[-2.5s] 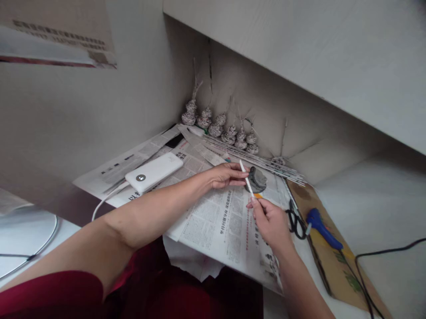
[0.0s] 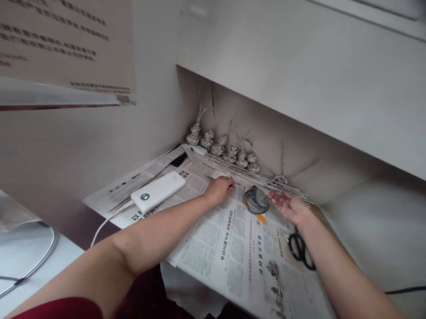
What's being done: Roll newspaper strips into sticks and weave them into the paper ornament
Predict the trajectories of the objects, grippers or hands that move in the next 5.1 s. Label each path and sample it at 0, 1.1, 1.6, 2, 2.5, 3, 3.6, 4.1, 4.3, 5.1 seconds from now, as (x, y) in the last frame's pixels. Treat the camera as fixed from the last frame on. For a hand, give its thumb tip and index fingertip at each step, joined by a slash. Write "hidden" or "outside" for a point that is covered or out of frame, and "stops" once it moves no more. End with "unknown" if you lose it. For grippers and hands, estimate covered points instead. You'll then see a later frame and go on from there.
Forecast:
long newspaper strip: (202, 168) (221, 178) (233, 219) (224, 194) (245, 223) (243, 223) (245, 224) (243, 222) stops
grey cloth: (256, 200) (255, 205) (262, 205) (262, 208) (259, 206) (260, 203) stops
left hand: (234, 188)/(234, 189) (247, 203)/(239, 201) (253, 195)/(255, 191) (267, 202)/(262, 200) (261, 203)/(259, 203) (257, 200)/(256, 201) (268, 197)/(259, 204) (245, 204)/(255, 204) (247, 202)/(250, 204) (252, 202)/(251, 201)
right hand: (280, 188)/(276, 190) (250, 209)/(254, 192) (240, 226)/(237, 228) (242, 228)/(239, 228) (246, 222)/(241, 224) (247, 221)/(241, 221) stops

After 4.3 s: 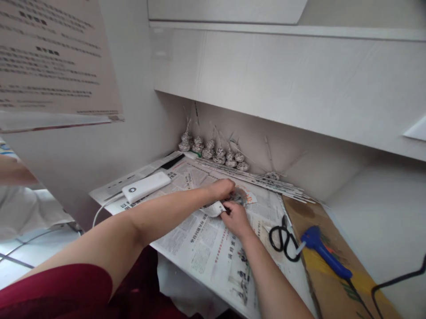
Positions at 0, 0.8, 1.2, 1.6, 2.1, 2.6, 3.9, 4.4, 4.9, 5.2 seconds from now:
long newspaper strip: (214, 209) (216, 207) (221, 206) (226, 186) (225, 196) (217, 196) (219, 219) (210, 248) (209, 243) (207, 249)
left hand: (228, 196)/(231, 197) (231, 194)/(231, 194) (231, 191)/(223, 201) (218, 206)/(220, 179) (216, 195)/(221, 191) (196, 194)/(205, 190) (208, 250)/(220, 239) outside/(196, 318) unknown
right hand: (222, 210)/(218, 211) (223, 209)/(221, 212) (227, 202)/(225, 208) (231, 196)/(227, 208) (226, 200)/(225, 206) (226, 201)/(226, 211) (221, 206)/(219, 206) (230, 198)/(229, 198) (228, 199)/(229, 202) (221, 204)/(222, 210)

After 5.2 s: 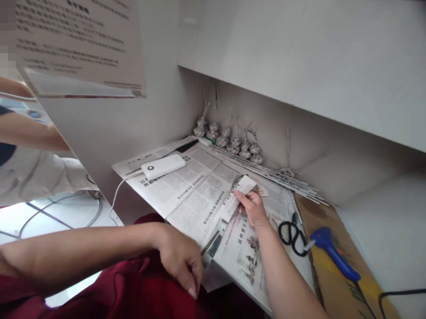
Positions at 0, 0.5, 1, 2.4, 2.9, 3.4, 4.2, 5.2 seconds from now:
long newspaper strip: (218, 232) (216, 225) (223, 217) (221, 220) (220, 217) (220, 218) (220, 218) (217, 222)
grey cloth: (238, 183) (238, 183) (245, 178) (247, 182) (247, 181) (246, 182) (250, 180) (250, 180)
left hand: (193, 292)/(197, 302) (237, 190)/(237, 188) (242, 174)/(242, 174) (241, 182)/(245, 186) (236, 174)/(238, 175) (239, 178)/(241, 179) (239, 180)/(241, 180) (244, 181)/(245, 185)
right hand: (235, 193)/(235, 199) (228, 196)/(228, 202) (244, 190)/(247, 179) (247, 192)/(249, 184) (269, 194)/(265, 182) (247, 189)/(251, 177) (248, 186)/(250, 187) (250, 185)/(251, 185)

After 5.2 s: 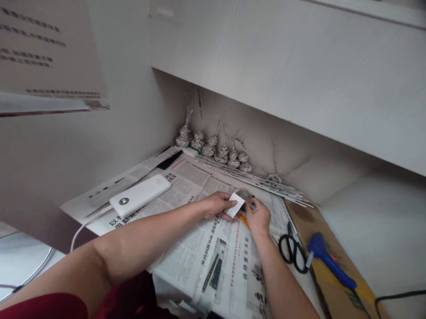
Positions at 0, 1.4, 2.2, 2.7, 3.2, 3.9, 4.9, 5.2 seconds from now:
left hand: (242, 203)/(242, 205) (240, 200)/(240, 202) (241, 201)/(242, 204) (242, 201)/(242, 205) (244, 205)/(241, 207) (243, 210)/(240, 208) (242, 212)/(241, 211) (243, 214)/(240, 213)
right hand: (246, 201)/(246, 200) (252, 198)/(246, 192) (242, 201)/(239, 201) (243, 202)/(238, 199) (241, 203)/(237, 201) (242, 204)/(238, 202) (240, 202)/(242, 206) (239, 201)/(243, 208)

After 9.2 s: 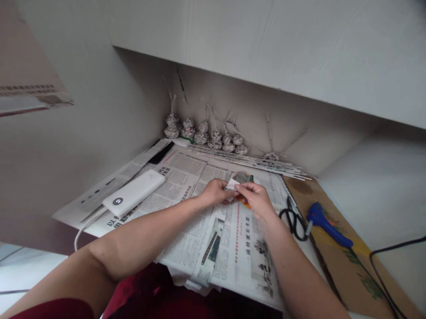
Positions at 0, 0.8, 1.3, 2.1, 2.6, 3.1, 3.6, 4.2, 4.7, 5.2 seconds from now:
long newspaper strip: (214, 238) (214, 238) (214, 239) (215, 241) (215, 244) (216, 246) (216, 246) stops
left hand: (241, 193)/(238, 195) (240, 192)/(237, 196) (239, 193)/(237, 197) (241, 196)/(237, 200) (244, 194)/(241, 199) (246, 199)/(242, 201) (247, 200)/(241, 200) (247, 200)/(243, 200) (248, 202)/(244, 204) (249, 202)/(247, 205)

